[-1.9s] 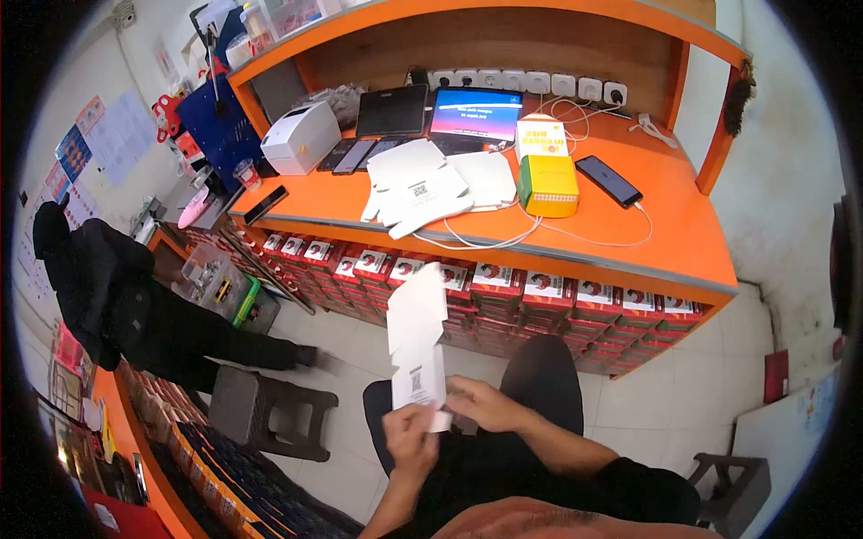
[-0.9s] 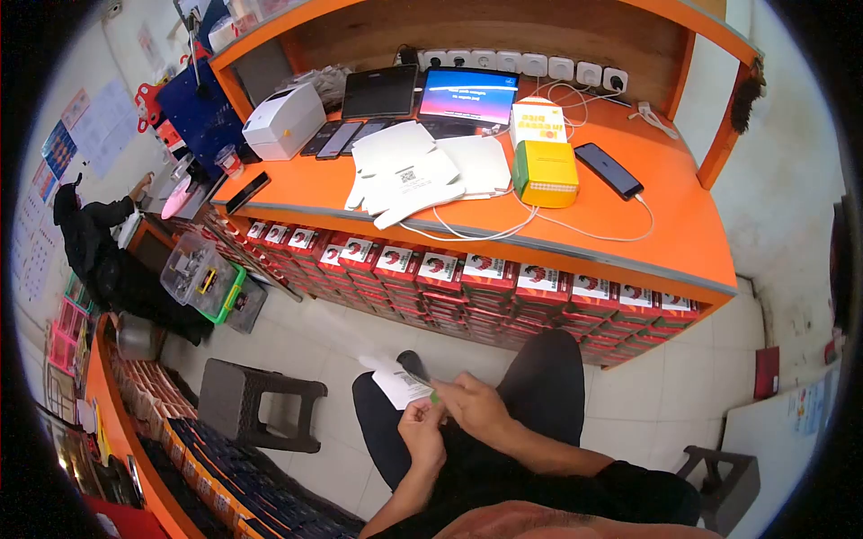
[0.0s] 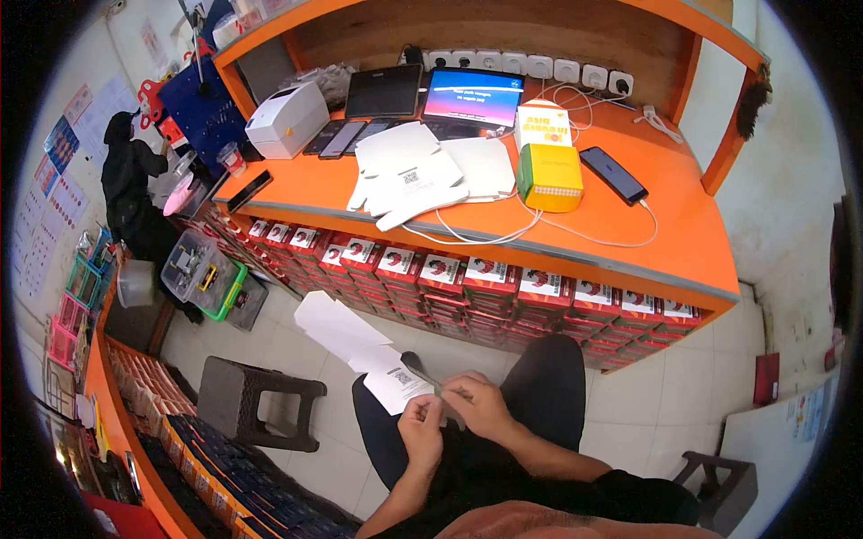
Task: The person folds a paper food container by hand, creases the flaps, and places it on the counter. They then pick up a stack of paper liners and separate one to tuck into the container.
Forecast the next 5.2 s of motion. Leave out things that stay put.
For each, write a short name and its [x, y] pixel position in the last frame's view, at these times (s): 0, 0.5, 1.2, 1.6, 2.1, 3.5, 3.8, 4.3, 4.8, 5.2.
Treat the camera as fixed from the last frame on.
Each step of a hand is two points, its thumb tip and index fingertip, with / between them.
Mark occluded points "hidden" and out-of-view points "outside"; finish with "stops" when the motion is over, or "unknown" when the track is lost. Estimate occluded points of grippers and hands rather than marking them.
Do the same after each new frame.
printed paper food container: [372, 358] [394, 358] [390, 355] [381, 367] [521, 408] [468, 346] [457, 346] [459, 352] [436, 403] [447, 398]
left hand: [436, 400]/[437, 399] [433, 399]/[435, 398] [434, 400]/[434, 390] [437, 404]/[435, 401] [441, 413]/[448, 404] [467, 430]/[466, 408] [472, 401]/[451, 378] [462, 391]/[461, 389] [463, 412]/[468, 412] [475, 417]/[476, 415]
right hand: [447, 393]/[448, 388] [448, 396]/[448, 390] [443, 399]/[445, 393] [445, 408]/[446, 395] [543, 343]/[517, 356] [496, 375]/[494, 367] [484, 382]/[475, 379] [492, 378]/[487, 370] [472, 416]/[477, 411] [483, 416]/[483, 414]

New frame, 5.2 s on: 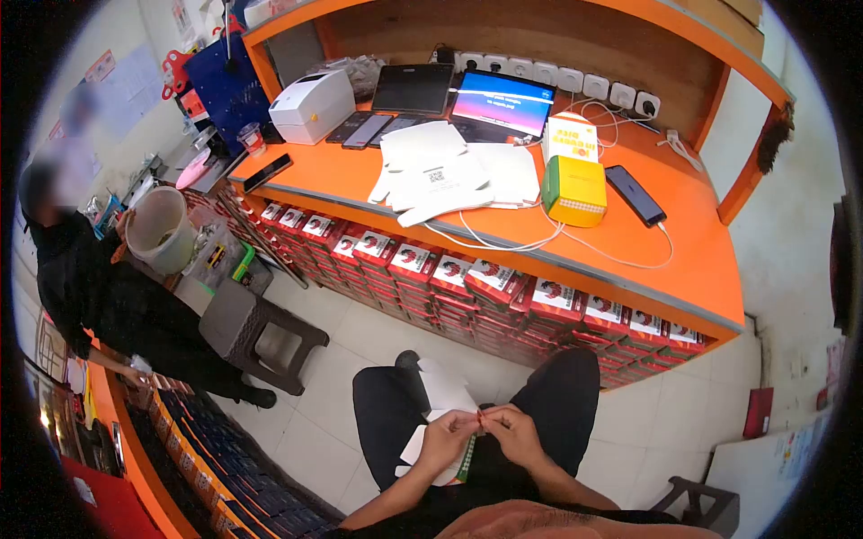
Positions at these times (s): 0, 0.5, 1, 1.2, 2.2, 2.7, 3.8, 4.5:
left hand: [476, 423]/[477, 421] [468, 421]/[468, 419] [465, 421]/[463, 414] [464, 416]/[463, 411] [471, 417]/[466, 393] [450, 391]/[447, 386] [461, 398]/[458, 391] [457, 396]/[458, 396]
right hand: [485, 423]/[485, 420] [480, 418]/[479, 415] [479, 420]/[475, 416] [480, 414]/[477, 412] [476, 409]/[472, 376] [477, 396]/[473, 377] [470, 396]/[470, 387] [475, 393]/[471, 388]

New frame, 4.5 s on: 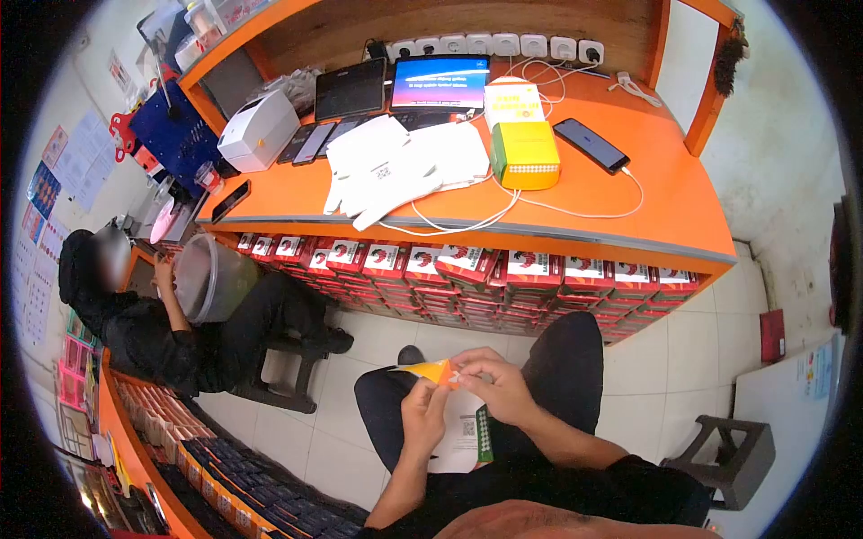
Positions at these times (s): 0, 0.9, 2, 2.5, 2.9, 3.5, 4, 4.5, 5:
printed paper food container: [454, 402] [441, 386] [478, 363] [436, 371] [413, 391] [396, 376] [388, 376] stops
left hand: [446, 386]/[448, 386] [441, 384]/[435, 373] [455, 424]/[458, 418] [427, 411]/[427, 405] [469, 411]/[459, 393] [452, 393]/[445, 387] [441, 392]/[439, 390] [445, 396]/[436, 388] [432, 402]/[430, 396]
right hand: [461, 380]/[457, 376] [461, 388]/[457, 380] [524, 345]/[512, 343] [473, 384]/[470, 383] [471, 378]/[469, 380] [459, 385]/[456, 374] [453, 388]/[451, 383] [452, 392]/[451, 387] [449, 406]/[445, 397]

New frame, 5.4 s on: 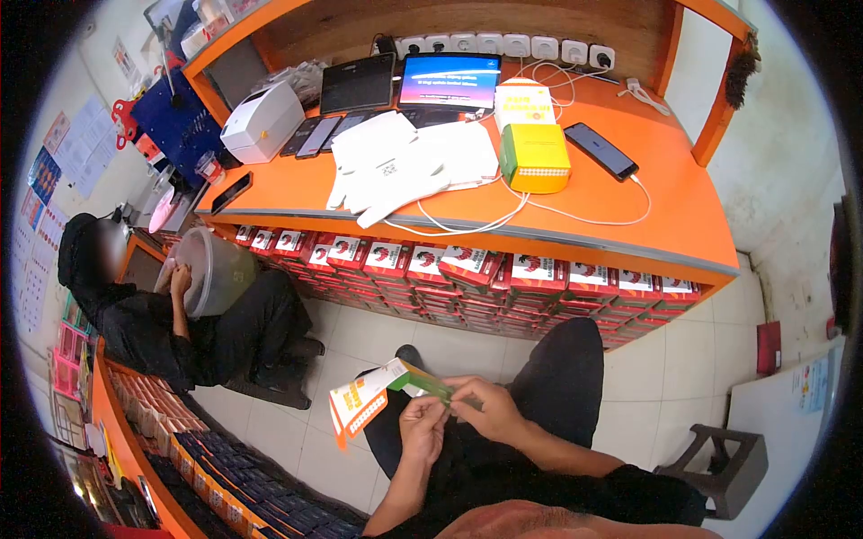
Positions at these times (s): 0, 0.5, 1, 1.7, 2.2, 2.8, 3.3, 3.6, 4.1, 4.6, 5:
printed paper food container: [387, 380] [386, 378] [408, 386] [387, 401] [407, 412] [414, 408] [407, 408] [426, 416] [404, 406] [410, 406] [415, 392]
left hand: [437, 404]/[435, 398] [437, 400]/[434, 395] [451, 404]/[442, 392] [436, 402]/[436, 393] [438, 405]/[429, 399] [456, 410]/[447, 403] [444, 402]/[435, 389] [443, 399]/[430, 386] [445, 409]/[433, 397] [454, 406]/[449, 400] [463, 409]/[459, 401]
right hand: [454, 406]/[454, 399] [451, 405]/[453, 398] [457, 407]/[453, 381] [450, 404]/[436, 387] [457, 395]/[455, 386] [464, 388]/[462, 390] [456, 396]/[457, 396] [457, 395]/[460, 392] [455, 397]/[454, 392] [455, 401]/[456, 391] [439, 426]/[429, 398]

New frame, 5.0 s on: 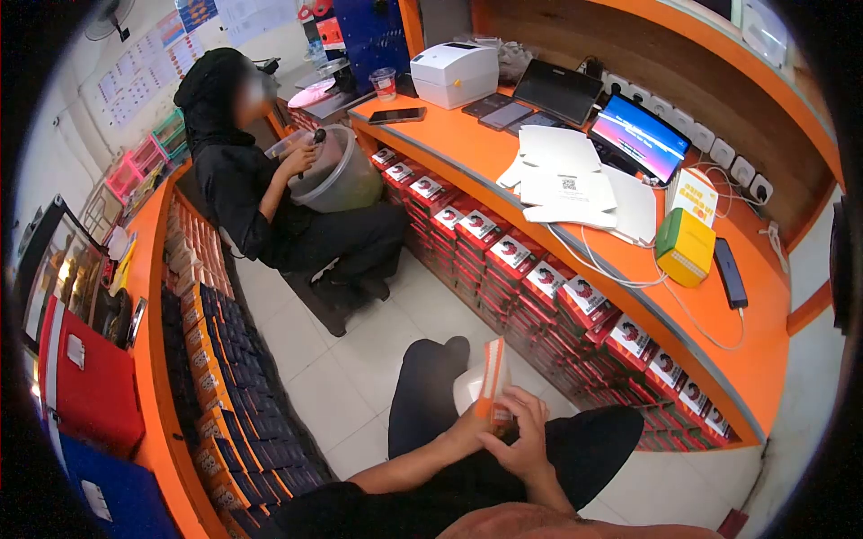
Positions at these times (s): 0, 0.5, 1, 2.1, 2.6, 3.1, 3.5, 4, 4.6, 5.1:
printed paper food container: [484, 385] [503, 392] [506, 402] [500, 415] [500, 413] [486, 415] [491, 418] [491, 404] [485, 397] [488, 396]
left hand: [508, 423]/[509, 414] [520, 400]/[522, 383] [512, 376]/[512, 372] [520, 395]/[521, 391] [516, 397]/[518, 393] [507, 405]/[511, 391] [509, 406]/[513, 400] [509, 408]/[513, 394] [504, 402]/[509, 388] [512, 402]/[516, 388]
right hand: [493, 426]/[504, 399] [532, 398]/[536, 386] [531, 397]/[533, 390] [540, 395]/[537, 393] [540, 398]/[536, 399] [523, 408]/[523, 404] [529, 407]/[528, 404] [521, 412]/[522, 403] stops

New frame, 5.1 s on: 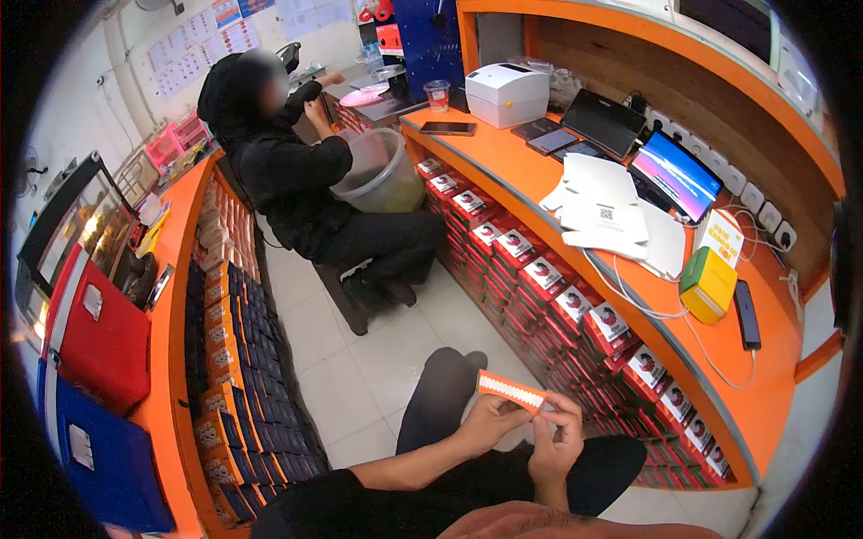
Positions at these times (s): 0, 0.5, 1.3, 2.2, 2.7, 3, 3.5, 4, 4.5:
printed paper food container: [508, 404] [520, 419] [511, 451] [516, 455] [511, 437] [535, 409] [524, 414] [532, 435] [658, 333]
left hand: [530, 413]/[535, 400] [530, 415]/[539, 407] [519, 403]/[522, 408] [526, 417]/[528, 422] [515, 420]/[516, 412] [540, 435]/[546, 421] [511, 415]/[514, 416] [529, 421]/[529, 402] [637, 353]/[637, 306]
right hand: [535, 420]/[543, 415] [552, 412]/[561, 408] [536, 419]/[528, 418] [557, 413]/[548, 425] [537, 428]/[530, 430] [546, 423]/[543, 406] [534, 440]/[534, 425] [579, 423]/[560, 408] [667, 357]/[694, 326]

